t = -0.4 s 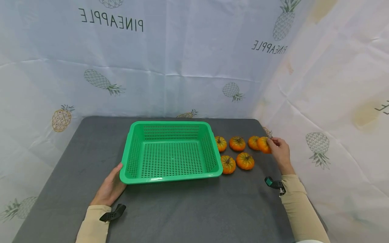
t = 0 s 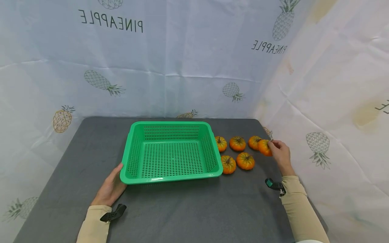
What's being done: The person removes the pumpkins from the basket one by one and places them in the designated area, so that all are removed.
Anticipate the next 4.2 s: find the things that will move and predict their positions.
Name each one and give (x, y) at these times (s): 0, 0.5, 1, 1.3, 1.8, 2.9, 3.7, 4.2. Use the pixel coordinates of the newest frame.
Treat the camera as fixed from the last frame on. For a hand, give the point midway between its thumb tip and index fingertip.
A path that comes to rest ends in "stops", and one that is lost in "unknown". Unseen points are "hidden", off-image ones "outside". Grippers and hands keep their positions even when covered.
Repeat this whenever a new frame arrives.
small orange pumpkin: (266, 147) (265, 151) (265, 155) (265, 156) (264, 159) stops
right hand: (272, 143) (271, 147) (271, 150) (270, 152) (269, 156) (269, 159) (271, 154) (269, 136)

